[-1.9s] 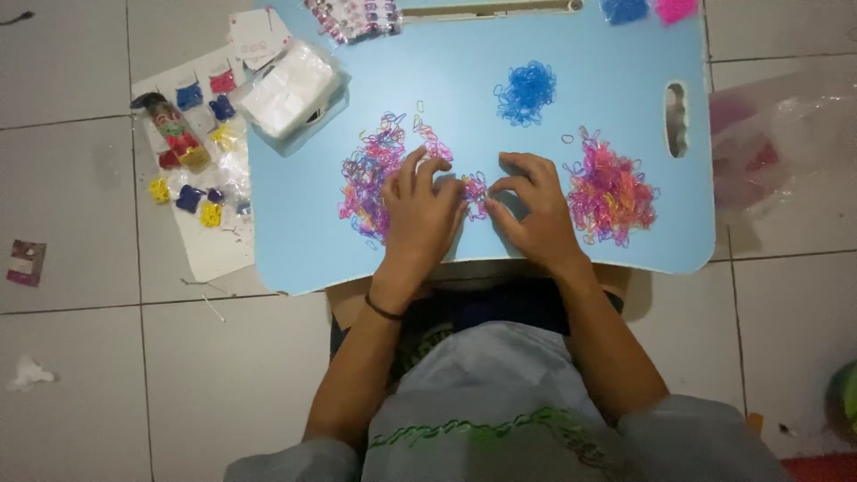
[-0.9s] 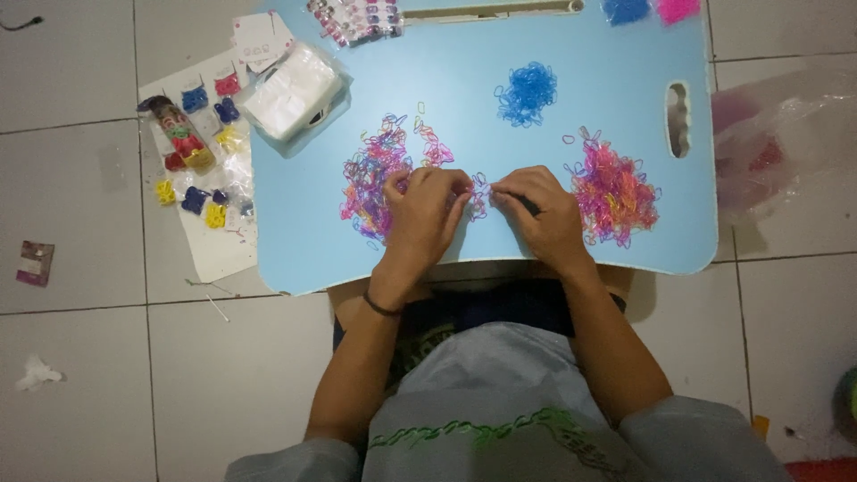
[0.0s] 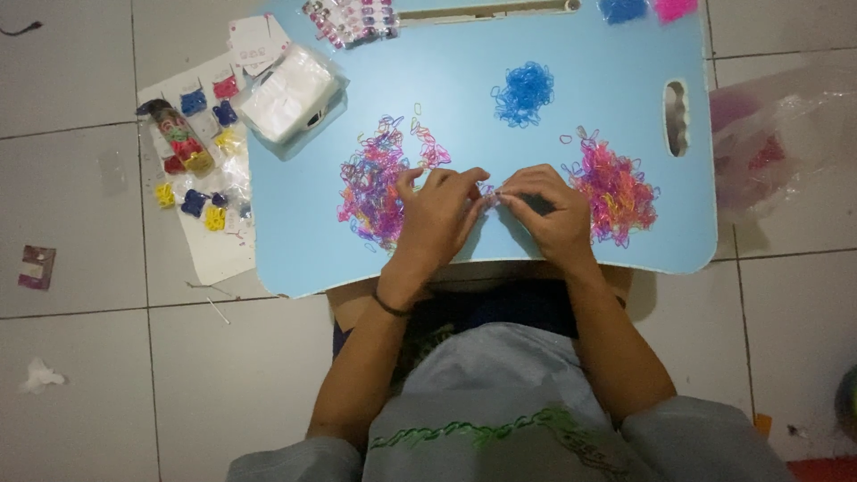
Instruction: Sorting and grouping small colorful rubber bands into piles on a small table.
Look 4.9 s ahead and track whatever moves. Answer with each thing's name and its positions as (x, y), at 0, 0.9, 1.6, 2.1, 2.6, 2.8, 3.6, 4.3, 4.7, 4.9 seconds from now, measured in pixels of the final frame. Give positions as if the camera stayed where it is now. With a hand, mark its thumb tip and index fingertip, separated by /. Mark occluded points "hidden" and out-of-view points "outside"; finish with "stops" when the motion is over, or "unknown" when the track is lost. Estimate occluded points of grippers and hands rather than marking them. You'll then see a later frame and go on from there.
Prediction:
small clump of multicolored rubber bands: (489, 197) (492, 200) (490, 194) (488, 202) (464, 202) stops
left hand: (482, 202)/(489, 175) (472, 199)/(482, 188) (487, 196)/(493, 178) (485, 198)/(496, 174) (443, 182)/(437, 158) (365, 181)/(356, 160) (351, 184)/(345, 168) stops
right hand: (505, 199)/(503, 195) (510, 190)/(512, 182) (497, 205)/(496, 193) (499, 199)/(495, 195) (514, 188)/(511, 185) (529, 180)/(527, 174) (536, 114)/(533, 108) (512, 110)/(505, 100) (529, 95)/(519, 96) (519, 135)/(502, 115)

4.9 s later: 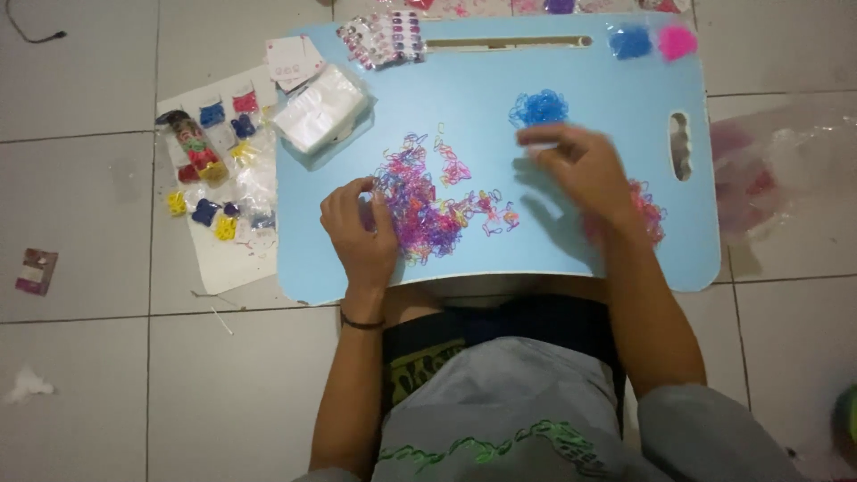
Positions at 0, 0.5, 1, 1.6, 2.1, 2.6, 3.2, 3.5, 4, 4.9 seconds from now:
left hand: (377, 195)/(376, 178) (377, 195)/(375, 179) (379, 196)/(375, 179) (378, 196)/(375, 179) (383, 198)/(380, 182) (469, 214)/(477, 198) (356, 197)/(353, 181) stops
right hand: (533, 158)/(518, 139) (503, 221)/(499, 211) (484, 220)/(474, 211) (480, 229)/(476, 217) (467, 220)/(473, 220) (488, 207)/(491, 205) (530, 177)/(519, 163) (468, 212)/(459, 203) (488, 208)/(485, 204) (501, 201)/(498, 199)

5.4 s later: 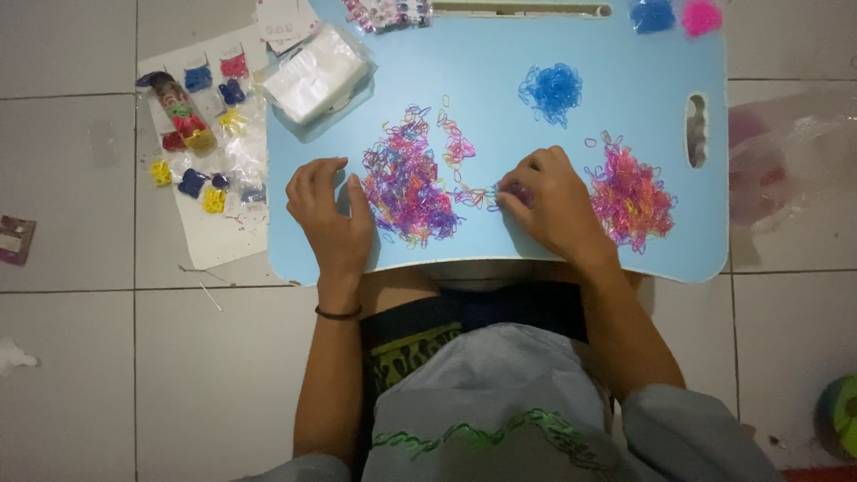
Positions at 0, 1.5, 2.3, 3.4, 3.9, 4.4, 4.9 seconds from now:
small clump of multicolored rubber bands: (517, 195) hidden (520, 200) (520, 200) (509, 203) (497, 206) (515, 204)
right hand: (500, 196)/(503, 190) (504, 195)/(503, 189) (521, 161)/(516, 152) (533, 129)/(522, 112) (479, 201)/(478, 193) (474, 206)/(482, 197) (500, 188)/(501, 182)

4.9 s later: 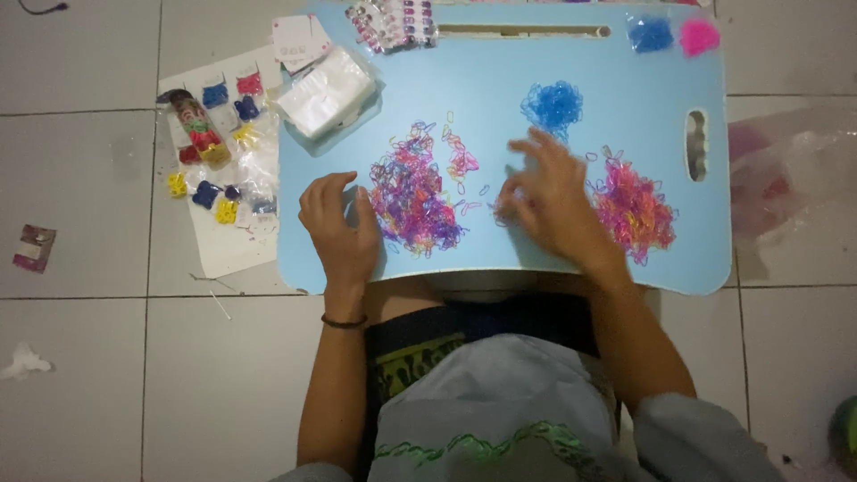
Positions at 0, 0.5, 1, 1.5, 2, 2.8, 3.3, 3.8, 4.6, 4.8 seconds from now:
right hand: (504, 197)/(505, 190) (485, 202)/(494, 204) (508, 181)/(508, 182) (474, 204)/(470, 197) (532, 145)/(528, 142) (520, 146)/(515, 134) (535, 123)/(534, 118) (535, 150)/(535, 143) (512, 206)/(518, 199) (492, 227)/(498, 202)

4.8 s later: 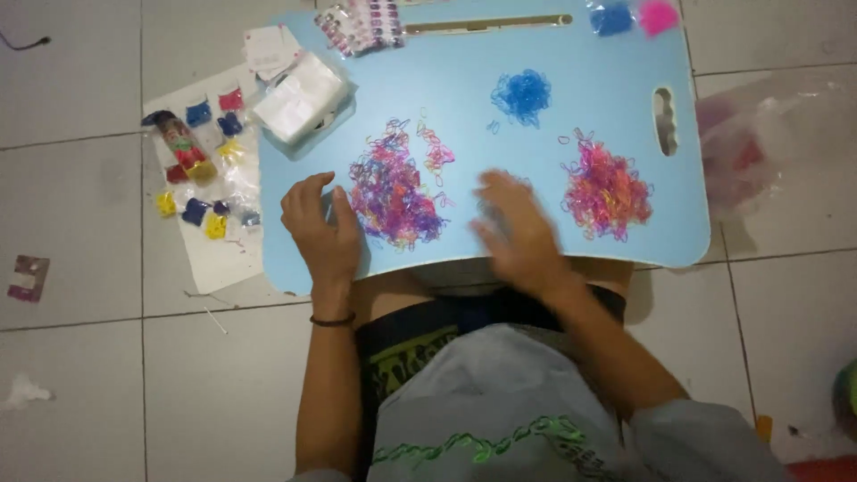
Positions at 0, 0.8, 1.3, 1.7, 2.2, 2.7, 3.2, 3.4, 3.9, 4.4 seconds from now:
pink and orange rubber band pile: (607, 189) (607, 189) (607, 189) (607, 189) (618, 180) (611, 185) (606, 191) (589, 180) (607, 191) (607, 191)
small clump of pink rubber bands: (437, 153) (437, 153) (437, 153) (437, 153) (437, 153) (437, 153) (437, 153) (437, 153) (437, 153) (442, 181)
right hand: (474, 216)/(478, 192) (449, 195)/(469, 139) (468, 169)/(490, 119) (506, 235)/(516, 175) (518, 192)/(531, 139) (516, 128)/(556, 92) (555, 132)/(566, 92) (560, 181)/(569, 147) (436, 241)/(451, 163) (459, 185)/(454, 169)

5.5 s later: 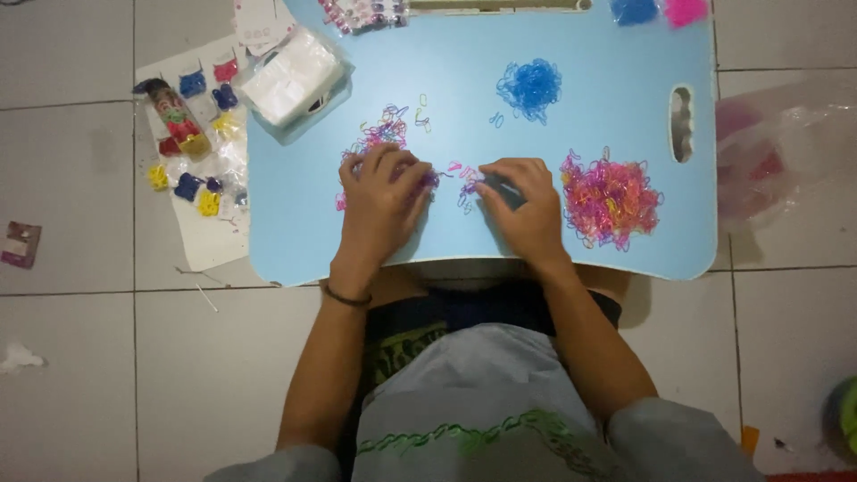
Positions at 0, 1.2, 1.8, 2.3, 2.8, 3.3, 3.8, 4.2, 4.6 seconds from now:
left hand: (427, 186)/(431, 171) (455, 204)/(466, 189) (453, 206)/(464, 187) (454, 203)/(466, 192) (457, 203)/(462, 208) (456, 204)/(463, 204) (455, 209)/(465, 182) (455, 210)/(461, 180) (457, 211)/(463, 189)
right hand: (479, 188)/(482, 173) (491, 197)/(471, 192) (493, 200)/(475, 193) (490, 204)/(465, 198) (489, 207)/(465, 207) (487, 206)/(463, 206) (498, 196)/(474, 185) (494, 194)/(482, 174) (483, 192)/(475, 158)

